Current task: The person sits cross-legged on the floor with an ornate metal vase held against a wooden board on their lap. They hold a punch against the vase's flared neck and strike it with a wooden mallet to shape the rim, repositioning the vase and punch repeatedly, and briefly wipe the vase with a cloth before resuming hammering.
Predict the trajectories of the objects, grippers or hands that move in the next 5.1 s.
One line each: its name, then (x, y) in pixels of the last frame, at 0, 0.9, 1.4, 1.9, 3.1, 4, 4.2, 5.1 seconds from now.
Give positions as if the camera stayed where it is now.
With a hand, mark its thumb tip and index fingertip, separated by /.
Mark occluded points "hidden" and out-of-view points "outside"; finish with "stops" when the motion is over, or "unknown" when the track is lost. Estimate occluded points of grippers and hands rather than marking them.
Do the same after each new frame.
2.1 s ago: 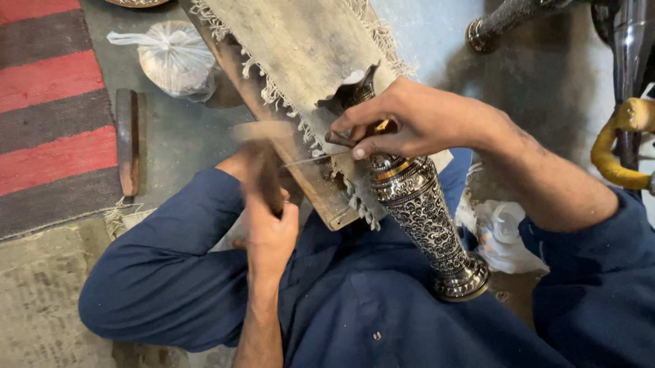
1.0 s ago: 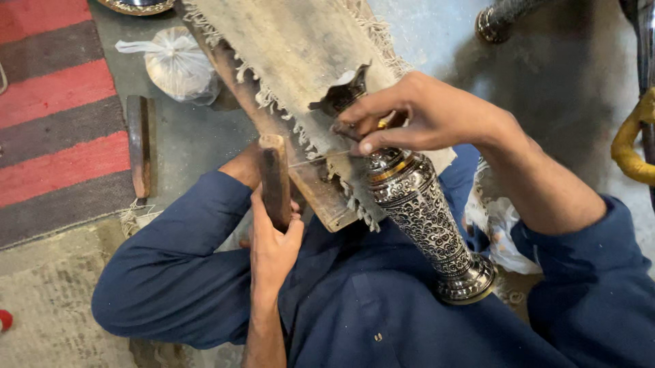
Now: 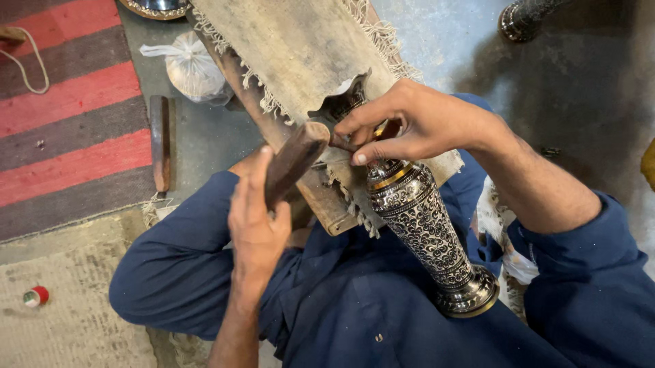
wooden mallet stick: (291, 167) (241, 170) (290, 161) (211, 184) (243, 154) (287, 144) (291, 143) (229, 173)
small metal punch: (344, 144) (345, 144) (348, 140) (331, 152) (326, 150) (335, 150) (336, 150) (327, 158)
left hand: (278, 199)/(259, 150) (270, 193)/(248, 148) (271, 194)/(251, 148) (261, 193)/(232, 161) (247, 201)/(240, 137) (244, 179)/(232, 121) (248, 180)/(237, 121) (235, 195)/(222, 158)
right hand: (360, 163)/(337, 132) (362, 160)/(337, 135) (365, 158)/(338, 131) (348, 169)/(320, 143) (344, 170)/(320, 142) (354, 164)/(325, 140) (357, 162)/(324, 139) (348, 171)/(318, 148)

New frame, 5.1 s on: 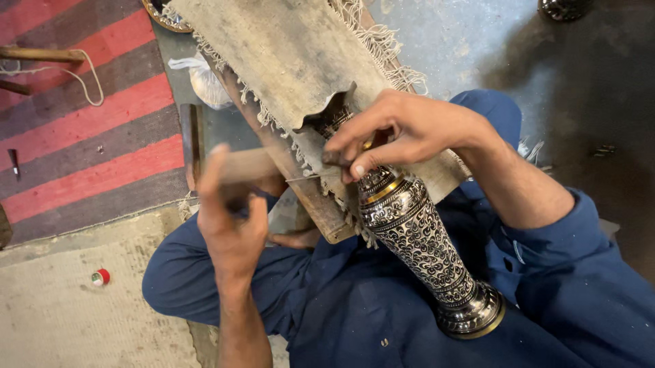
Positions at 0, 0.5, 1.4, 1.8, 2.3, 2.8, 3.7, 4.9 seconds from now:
ornate engraved metal vase: (404, 224) (404, 224) (409, 213) (422, 211) (423, 201) stops
wooden mallet stick: (241, 179) (309, 238) (303, 248) (303, 248) (303, 248) (301, 196) (309, 179) (305, 177)
small metal punch: (338, 160) (413, 96) (428, 98) (475, 69) (390, 119) (384, 125) (380, 126) (376, 131)
left hand: (258, 194)/(243, 161) (308, 247)/(299, 207) (387, 47)/(392, 16) (404, 56)/(426, 41) (348, 108)/(336, 72) (348, 223)/(329, 194) (344, 202)/(313, 157) (345, 201)/(310, 160)
right hand: (359, 174)/(330, 151) (415, 109)/(400, 85) (436, 114)/(423, 81) (475, 86)/(470, 54) (403, 141)/(381, 111) (401, 138)/(375, 111) (400, 140)/(375, 115) (395, 143)/(367, 120)

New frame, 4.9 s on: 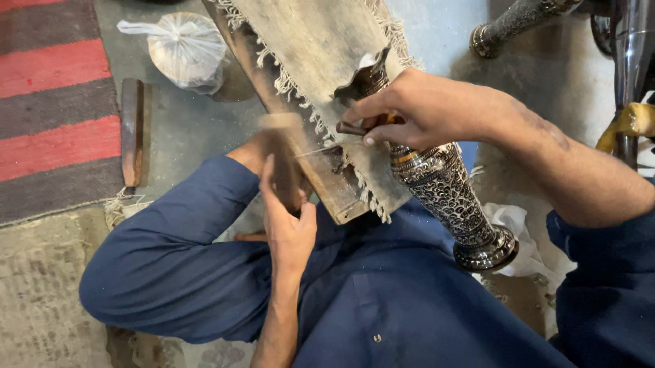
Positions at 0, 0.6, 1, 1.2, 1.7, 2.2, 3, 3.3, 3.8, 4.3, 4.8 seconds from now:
wooden mallet stick: (285, 169) (299, 167) (292, 168) (290, 176) (278, 170) (276, 168) (272, 168) (303, 162) (293, 159) (247, 188) (260, 184)
small metal punch: (353, 129) (360, 124) (344, 135) (361, 118) (347, 134) (337, 136) (343, 140) (347, 140) (351, 134) (334, 151) (344, 135)
left hand: (305, 204)/(270, 160) (313, 204)/(283, 155) (313, 203)/(282, 166) (308, 216)/(281, 180) (298, 210)/(261, 173) (284, 204)/(249, 158) (276, 196)/(247, 154) (288, 202)/(274, 152) (288, 200)/(267, 155) (282, 204)/(257, 186) (274, 220)/(249, 192)
right hand: (371, 140)/(344, 119) (370, 135)/(348, 110) (362, 147)/(339, 126) (371, 139)/(349, 112) (366, 152)/(341, 128) (354, 153)/(326, 130) (363, 154)/(333, 134) (365, 155)/(337, 132) (370, 151)/(345, 126) (354, 163)/(322, 149) (363, 151)/(336, 126)

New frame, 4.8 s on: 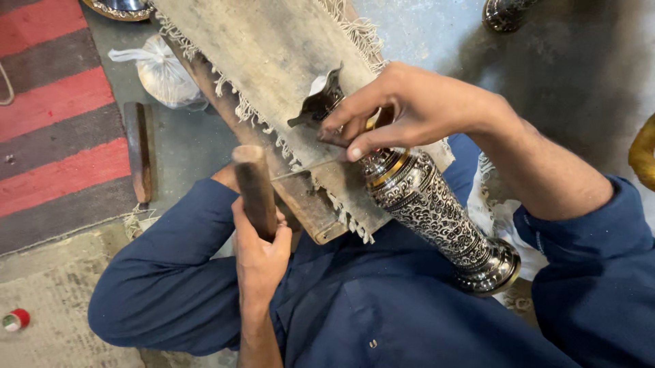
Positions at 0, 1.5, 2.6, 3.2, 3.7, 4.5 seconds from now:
wooden mallet stick: (257, 194) (269, 169) (257, 176) (250, 199) (227, 205) (198, 185)
small metal punch: (336, 140) (325, 150) (336, 142) (333, 144) (314, 163) (311, 162)
left hand: (284, 222)/(257, 196) (254, 204)/(238, 161) (264, 201)/(241, 157) (253, 223)/(231, 189) (238, 237)/(206, 200) (234, 215)/(192, 174)
right hand: (356, 156)/(328, 131) (345, 163)/(315, 142) (356, 158)/(326, 133) (349, 154)/(316, 130) (338, 177)/(304, 156) (336, 177)/(301, 154)

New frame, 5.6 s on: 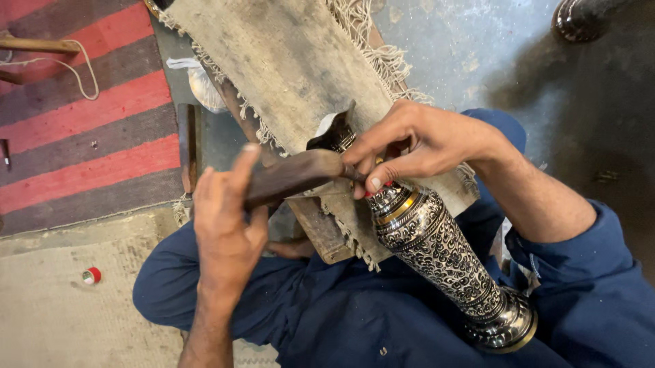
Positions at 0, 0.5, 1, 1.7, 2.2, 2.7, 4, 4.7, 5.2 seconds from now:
ornate engraved metal vase: (420, 234) (420, 234) (420, 234) (426, 221) (410, 239) stops
wooden mallet stick: (287, 178) (233, 194) (270, 238) (305, 265) (305, 265) (319, 245) (268, 190) (303, 176) (282, 183)
small metal punch: (353, 173) (347, 176) (391, 119) (450, 82) (379, 152) (361, 170) (348, 165) (358, 164) (362, 161)
left hand: (257, 207)/(251, 160) (269, 211)/(246, 183) (278, 258)/(264, 224) (375, 70)/(383, 60) (377, 82)/(385, 66) (323, 270)/(317, 245) (291, 202)/(273, 161) (295, 199)/(267, 160) (297, 199)/(274, 160)
right hand: (376, 186)/(343, 164) (368, 192)/(335, 167) (399, 128)/(377, 101) (449, 102)/(448, 69) (400, 175)/(373, 141) (382, 186)/(355, 159) (363, 186)/(337, 158) (372, 182)/(346, 157) (380, 180)/(352, 153)

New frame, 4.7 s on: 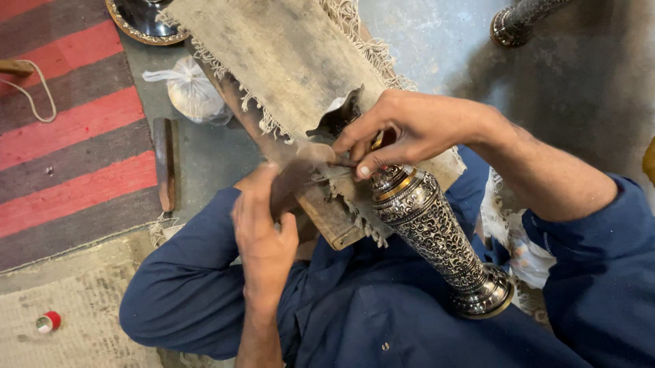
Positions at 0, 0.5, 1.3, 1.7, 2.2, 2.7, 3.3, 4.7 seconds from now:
ornate engraved metal vase: (414, 212) (414, 212) (414, 212) (414, 212) (414, 212) (414, 206) (465, 223) (530, 9)
wooden mallet stick: (293, 179) (273, 186) (244, 200) (293, 196) (303, 280) (309, 264) (309, 264) hidden
small metal punch: (346, 162) (348, 158) (340, 161) (346, 156) (459, 177) hidden hidden hidden
thin string: (324, 180) (324, 180) (324, 180) (324, 180) (324, 180) (358, 152) (353, 99) hidden
left hand: (279, 209)/(250, 171) (283, 208)/(259, 168) (294, 216)/(254, 184) (286, 230)/(269, 190) (306, 267)/(289, 227) (332, 143)/(316, 147) (309, 91)/(295, 111) unknown
right hand: (361, 176)/(333, 157) (368, 174)/(338, 153) (360, 178)/(329, 154) (365, 166)/(337, 145) (458, 179)/(441, 179) (411, 224)/(410, 160) (492, 217)/(451, 204) (422, 43)/outside

